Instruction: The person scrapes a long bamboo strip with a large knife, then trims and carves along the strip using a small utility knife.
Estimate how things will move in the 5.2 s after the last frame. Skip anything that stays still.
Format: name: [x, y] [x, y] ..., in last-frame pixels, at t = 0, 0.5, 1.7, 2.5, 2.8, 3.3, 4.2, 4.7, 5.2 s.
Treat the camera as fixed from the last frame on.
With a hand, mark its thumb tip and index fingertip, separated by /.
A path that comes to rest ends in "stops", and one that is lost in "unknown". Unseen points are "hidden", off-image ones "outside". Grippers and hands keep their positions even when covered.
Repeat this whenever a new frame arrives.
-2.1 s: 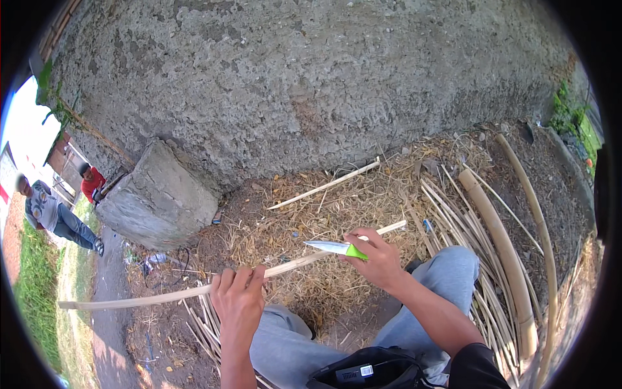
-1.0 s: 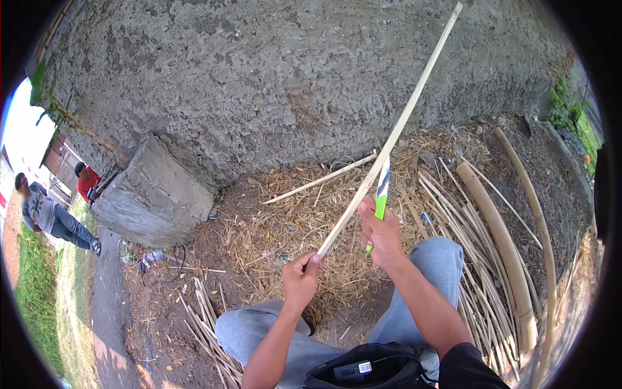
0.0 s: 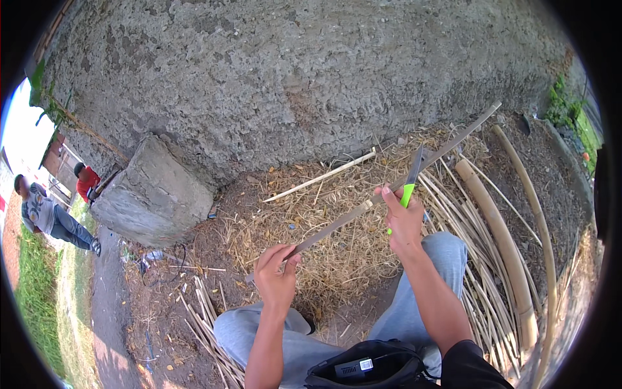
long flat bamboo strip: [369, 203] [342, 222] [369, 219] [381, 214] [375, 217] [365, 221] [358, 207] [362, 209] [351, 214]
green-handled knife: [409, 185] [384, 205] [378, 216] [377, 221] [376, 221] [383, 214] [404, 199] [406, 200] [390, 196]
left hand: [299, 258]/[292, 247] [330, 246]/[320, 236] [324, 242]/[326, 235] [312, 249]/[318, 242] [311, 251]/[316, 243] [295, 232]/[296, 234] [400, 347]/[405, 339] [373, 351]/[369, 336] [323, 243]/[314, 227]
right hand: [386, 190]/[385, 190] [358, 213]/[359, 213] [348, 223]/[356, 231] [344, 229]/[350, 236] [343, 230]/[350, 236] [352, 220]/[356, 224] [377, 203]/[379, 207] [380, 204]/[381, 209] [362, 206]/[362, 206]

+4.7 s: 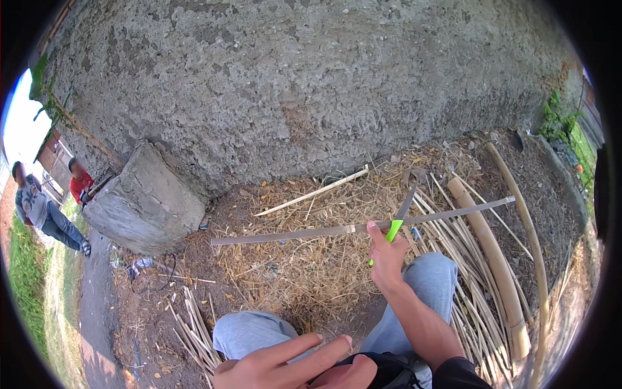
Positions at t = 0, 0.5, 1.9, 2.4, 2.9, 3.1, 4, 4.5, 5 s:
long flat bamboo strip: [354, 229] [342, 234] [300, 271] [304, 264] [304, 280] [303, 271] [302, 267] [303, 268] [301, 277]
green-handled knife: [398, 221] [382, 217] [329, 263] [308, 298] [338, 242] [297, 315] [307, 297] [321, 270] [331, 251]
left hand: [361, 369]/[358, 355] [314, 262]/[305, 246] [284, 327]/[279, 323] [285, 331]/[282, 331] [286, 342]/[282, 338] [287, 338]/[283, 335] [290, 328]/[288, 327] [289, 330]/[286, 329] [285, 341]/[282, 340]
right hand: [371, 224]/[372, 229] [354, 226]/[353, 226] [325, 282]/[330, 276] [319, 285]/[324, 277] [328, 262]/[333, 257] [304, 320]/[306, 309] [311, 303]/[317, 291] [317, 290]/[324, 279] [322, 276]/[327, 268]

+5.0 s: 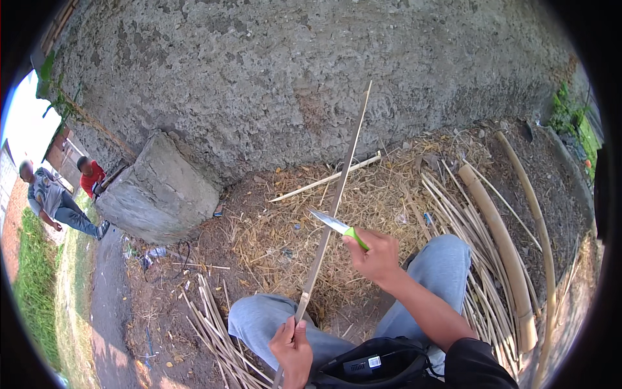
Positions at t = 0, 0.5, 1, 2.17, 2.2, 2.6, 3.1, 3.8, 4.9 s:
long flat bamboo strip: [319, 257] [317, 262] [315, 280] [318, 252] [319, 253] [314, 253] [318, 258] [319, 255] [321, 270]
green-handled knife: [348, 230] [351, 234] [360, 224] [321, 298] [319, 299] [325, 283] [337, 253] [329, 272] [354, 224]
left hand: [302, 322]/[299, 321] [297, 332]/[297, 331] [283, 363]/[281, 356] [299, 329]/[311, 335] [299, 329]/[311, 334] [301, 325]/[313, 329] [301, 325]/[312, 330] [301, 328]/[311, 333] [296, 349]/[306, 355]
right hand: [340, 254]/[345, 248] [354, 235]/[358, 229] [364, 224]/[368, 217] [325, 294]/[330, 281] [323, 297]/[328, 285] [331, 279]/[338, 269] [336, 274]/[342, 267] [331, 273]/[337, 263] [347, 246]/[354, 238]

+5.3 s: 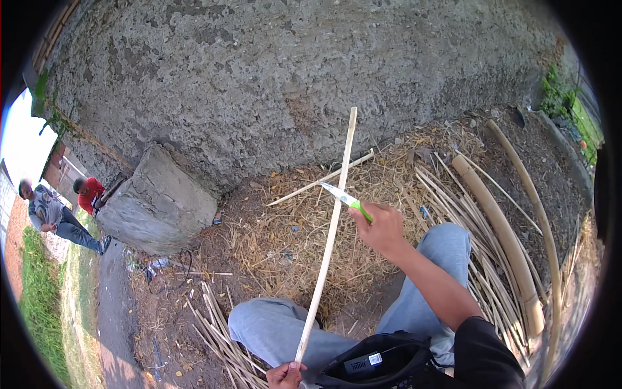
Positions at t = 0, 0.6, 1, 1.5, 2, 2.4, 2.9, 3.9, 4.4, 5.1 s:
long flat bamboo strip: [320, 284] [319, 301] [310, 295] [316, 294] [319, 296] [322, 307] [336, 294] [326, 274] [270, 100] [419, 129]
green-handled knife: [355, 203] [365, 194] [351, 233] [377, 190] [368, 192] [367, 201] [388, 193] [346, 262] [357, 211] [382, 197]
left hand: [294, 362]/[303, 370] [281, 387]/outside outside outside outside outside [287, 386]/[285, 388] [286, 337]/[276, 329] [284, 313]/[269, 302] [344, 242]/[336, 224]
right hand: [353, 220]/[358, 217] [364, 210]/[371, 211] [359, 225]/[363, 223] [368, 206]/[373, 203] [365, 207]/[372, 203] [364, 213]/[370, 209] [379, 195]/[381, 206] [351, 261]/[343, 250] [348, 218]/[350, 213] [365, 195]/[362, 192]

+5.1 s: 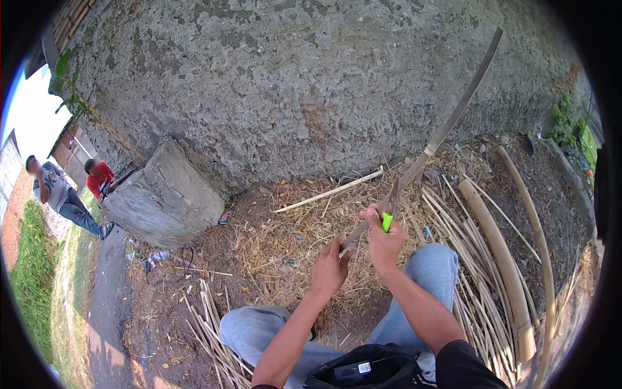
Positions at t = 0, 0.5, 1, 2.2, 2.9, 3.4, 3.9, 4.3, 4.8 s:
long flat bamboo strip: [429, 153] [353, 225] [305, 244] [312, 248] [323, 238] [317, 224] [321, 222] [326, 220] [316, 225]
green-handled knife: [388, 215] [369, 224] [311, 298] [319, 271] [330, 259] [326, 262] [345, 225] [360, 215] [361, 236]
left hand: [347, 254]/[341, 236] [300, 284]/[299, 283] [283, 317]/[289, 318] [291, 322]/[296, 325] [292, 323]/[296, 328] [285, 327]/[290, 329] stops
right hand: [372, 211]/[369, 208] [365, 226]/[360, 223] [310, 307]/[311, 288] [316, 282]/[322, 272] [326, 265]/[335, 256] [329, 257]/[337, 248] [340, 238]/[349, 236] [349, 227]/[357, 224] [358, 244]/[360, 246]

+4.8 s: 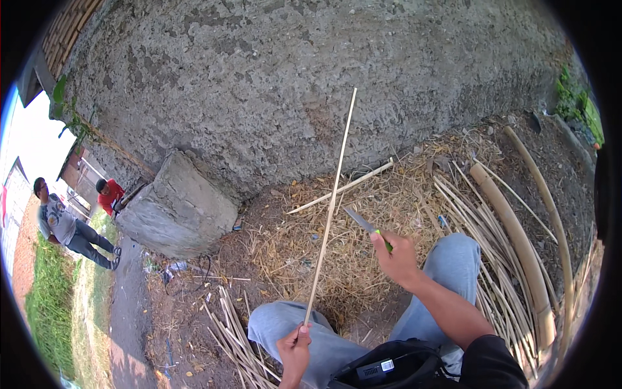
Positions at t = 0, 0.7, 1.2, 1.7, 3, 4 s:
long flat bamboo strip: [328, 224] [335, 230] [332, 225] [338, 236] [348, 240] [355, 221]
green-handled knife: [375, 231] [334, 283] [335, 277] [349, 239] [369, 209] [417, 194]
left hand: [304, 327]/[310, 327] [314, 318]/[320, 322] [312, 319]/[318, 324] [316, 320]/[320, 325] [318, 326]/[322, 330] [304, 314]/[301, 311]
right hand: [372, 240]/[375, 242] [333, 286]/[343, 278] [336, 272]/[345, 267] [345, 252]/[354, 251] [361, 221]/[372, 224] [405, 193]/[395, 201]

